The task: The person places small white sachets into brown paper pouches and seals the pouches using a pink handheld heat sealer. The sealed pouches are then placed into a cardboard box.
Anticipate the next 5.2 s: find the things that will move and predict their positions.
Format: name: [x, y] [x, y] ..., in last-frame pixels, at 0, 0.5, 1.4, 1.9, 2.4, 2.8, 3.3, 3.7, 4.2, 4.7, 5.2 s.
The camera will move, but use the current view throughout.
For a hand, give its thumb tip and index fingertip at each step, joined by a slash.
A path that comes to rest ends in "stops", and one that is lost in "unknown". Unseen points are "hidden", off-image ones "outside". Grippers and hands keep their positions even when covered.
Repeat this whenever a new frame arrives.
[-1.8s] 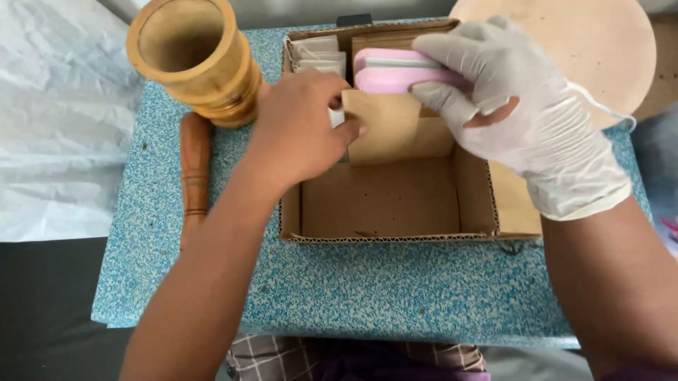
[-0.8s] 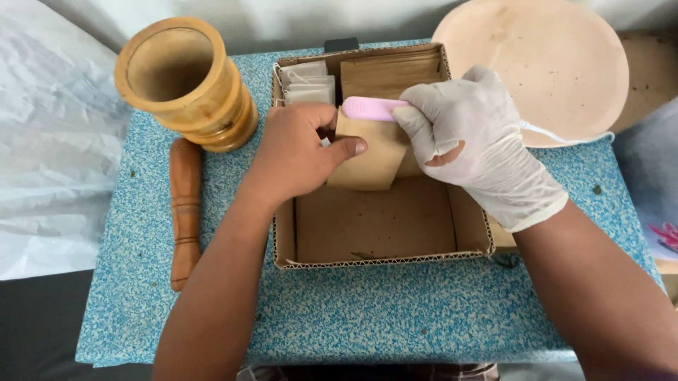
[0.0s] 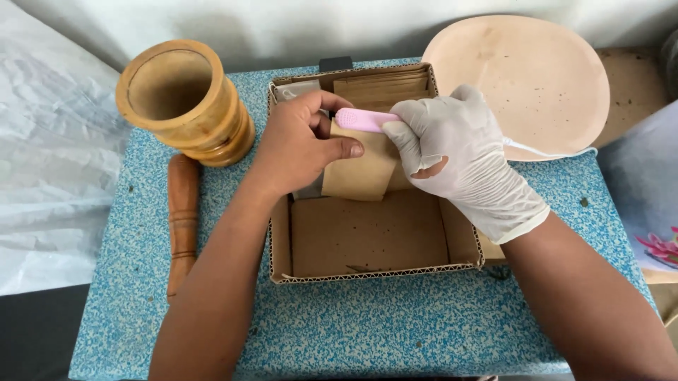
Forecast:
pink handheld heat sealer: [374, 121] [373, 123] [383, 131] [379, 132] [381, 130] [381, 131] [378, 136] [377, 135] [373, 142] [371, 138] [374, 127]
brown paper pouch: [362, 165] [359, 175] [370, 167] [374, 171] [373, 169] [373, 168] [377, 171] [372, 179] [382, 179] [372, 177] [369, 167]
left hand: [364, 153]/[351, 120] [368, 145]/[361, 118] [368, 143]/[373, 116] [375, 151]/[375, 115] [377, 152]/[348, 145] [372, 147]/[360, 135] [376, 147]/[354, 132] [391, 161]/[352, 116] [390, 161]/[372, 131] [375, 165]/[371, 114] [371, 151]/[357, 133]
right hand: [391, 121]/[405, 133] [391, 122]/[408, 141] [396, 98]/[430, 146] [400, 99]/[427, 149] [407, 98]/[434, 151] [406, 101]/[434, 151] [400, 103]/[427, 151] [401, 102]/[422, 153] [397, 108]/[416, 161] [395, 105]/[418, 156] [407, 107]/[420, 136]

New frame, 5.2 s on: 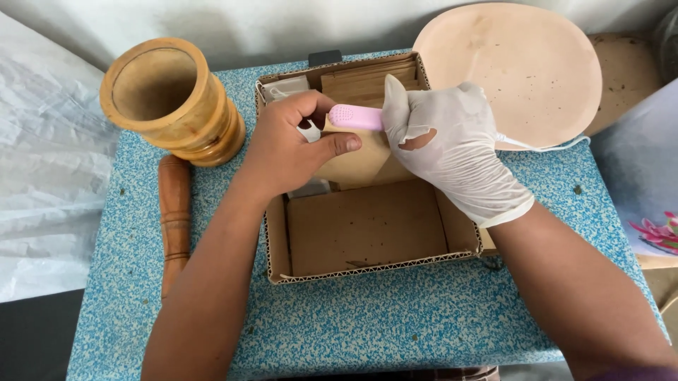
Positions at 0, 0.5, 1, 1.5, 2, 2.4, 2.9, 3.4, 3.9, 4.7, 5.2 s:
pink handheld heat sealer: [364, 119] [365, 125] [363, 124] [374, 122] [404, 91] [564, 95] outside [621, 195] [630, 205] [659, 212] [664, 231]
brown paper pouch: [360, 159] [356, 168] [356, 164] [373, 162] [380, 151] stops
left hand: [360, 142]/[345, 124] [367, 156]/[346, 133] [366, 152]/[340, 134] [353, 169]/[346, 120] [363, 144]/[341, 80] [452, 114]/[467, 71] [566, 152]/[562, 135] [543, 183]/[543, 174] [544, 201]/[574, 173] [550, 212]/[550, 191] [501, 160]/[513, 126]
right hand: [397, 97]/[411, 126] [392, 96]/[407, 127] [391, 84]/[411, 128] [389, 82]/[426, 121] [411, 65]/[421, 83] [473, 124]/[474, 105] [584, 176]/[602, 150] [548, 211]/[590, 195] [550, 217]/[590, 192] [552, 224]/[589, 196] [517, 156]/[542, 122]

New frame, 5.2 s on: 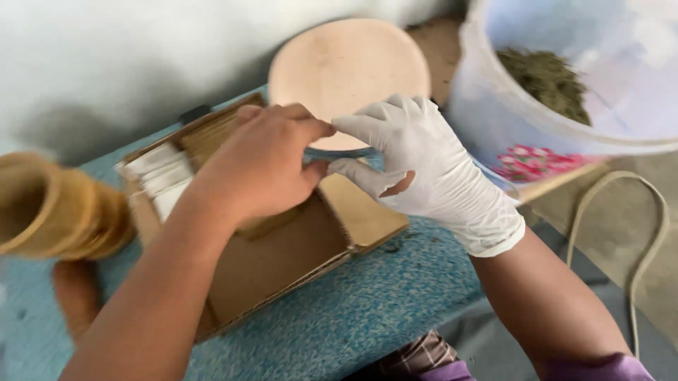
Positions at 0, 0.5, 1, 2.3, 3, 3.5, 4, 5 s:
brown paper pouch: [239, 192] [239, 192] [256, 228] [250, 216] [242, 202] [241, 207] [250, 205] [250, 204]
left hand: [331, 167]/[336, 134] [206, 231]/[168, 165] [228, 224]/[212, 194] [217, 218]/[186, 157] [213, 214]/[209, 214] [207, 206]/[222, 196] [221, 211]/[211, 202] [217, 206]/[217, 209]
right hand: [334, 162]/[340, 129] [227, 182]/[193, 140] [239, 188]/[200, 162] [239, 170]/[180, 136] [260, 176]/[216, 162] [254, 182]/[260, 184] [287, 179]/[288, 169] [283, 174]/[282, 173]

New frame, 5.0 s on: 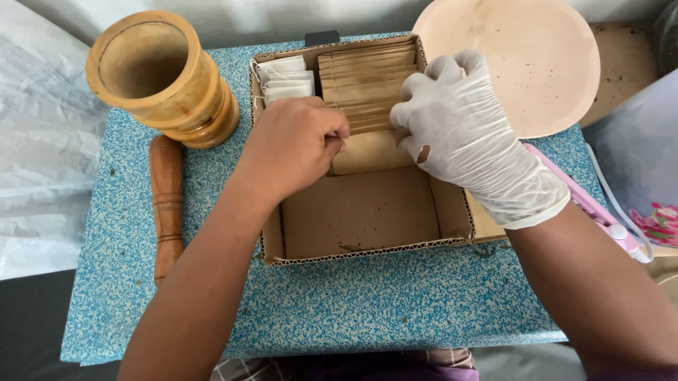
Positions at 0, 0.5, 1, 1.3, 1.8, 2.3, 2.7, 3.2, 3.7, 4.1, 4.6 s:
brown paper pouch: [371, 151] [362, 152] [364, 151] [362, 153] [364, 152] [365, 151] [364, 148] [368, 147] [360, 156] stops
left hand: [339, 141]/[339, 144] [347, 173]/[328, 104] [346, 159]/[330, 97] [349, 166]/[338, 112] [343, 160]/[343, 100] [350, 158]/[334, 86] [348, 167]/[337, 92] [361, 162]/[336, 85] [368, 124]/[321, 59] [352, 76]/[351, 71] [355, 75]/[354, 67]
right hand: [414, 133]/[412, 132] [397, 151]/[388, 107] [395, 146]/[397, 103] [401, 145]/[397, 112] [391, 159]/[398, 115] [400, 157]/[400, 103] [405, 146]/[384, 95] [406, 150]/[390, 92] [379, 161]/[367, 69] [370, 164]/[357, 81] [371, 164]/[356, 81]

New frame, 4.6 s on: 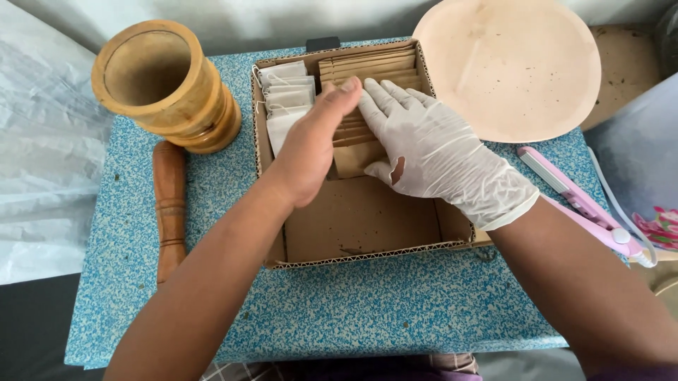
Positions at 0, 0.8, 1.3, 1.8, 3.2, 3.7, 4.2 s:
small white sachet: [280, 129] [280, 129] [280, 129] hidden [303, 148] [300, 152] [300, 88]
left hand: [353, 84]/[354, 74] [372, 111]/[331, 80] [364, 99]/[343, 87] [358, 118]/[332, 79] [288, 144]/[274, 124] [286, 134]/[282, 126] [294, 96]/[286, 92]
right hand: [372, 170]/[356, 88] [375, 171]/[363, 95] [377, 166]/[372, 94] [370, 168]/[374, 86] [318, 148]/[312, 113] [328, 147]/[319, 121] [314, 103]/[317, 13]

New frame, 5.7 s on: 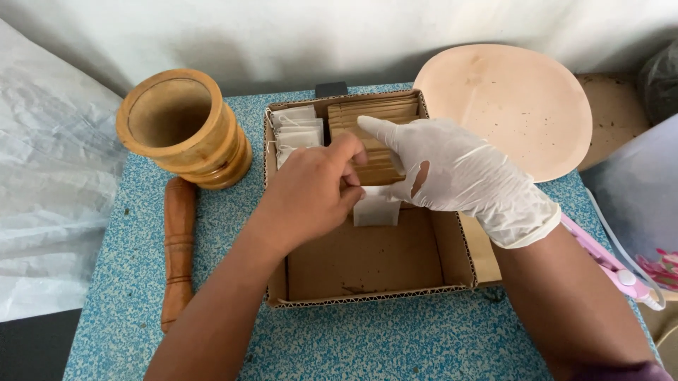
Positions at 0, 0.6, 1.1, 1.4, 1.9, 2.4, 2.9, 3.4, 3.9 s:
pink handheld heat sealer: [599, 254] [599, 254] [599, 254] [599, 254] [599, 254] [599, 254] [653, 235] [660, 230] outside
small white sachet: [376, 206] [380, 210] [399, 204] [411, 200] [411, 200] [411, 200] [411, 200] [411, 200] hidden
brown paper pouch: [481, 252] [481, 252] [481, 252] [481, 252] [531, 254] [509, 256] [499, 260] stops
left hand: [359, 190]/[358, 166] [383, 200]/[365, 140] [574, 200]/[552, 150] [502, 234]/[499, 198] [483, 205]/[480, 204] [482, 189]/[480, 203] [527, 216]/[531, 219] [526, 222]/[527, 210] [506, 204]/[507, 181]
right hand: [378, 194]/[364, 118] [387, 190]/[374, 118] [565, 196]/[555, 140] [556, 230]/[562, 218] [527, 248]/[512, 217] [528, 239]/[516, 209] [535, 242]/[551, 200] [539, 238]/[552, 203] [530, 212]/[544, 188]

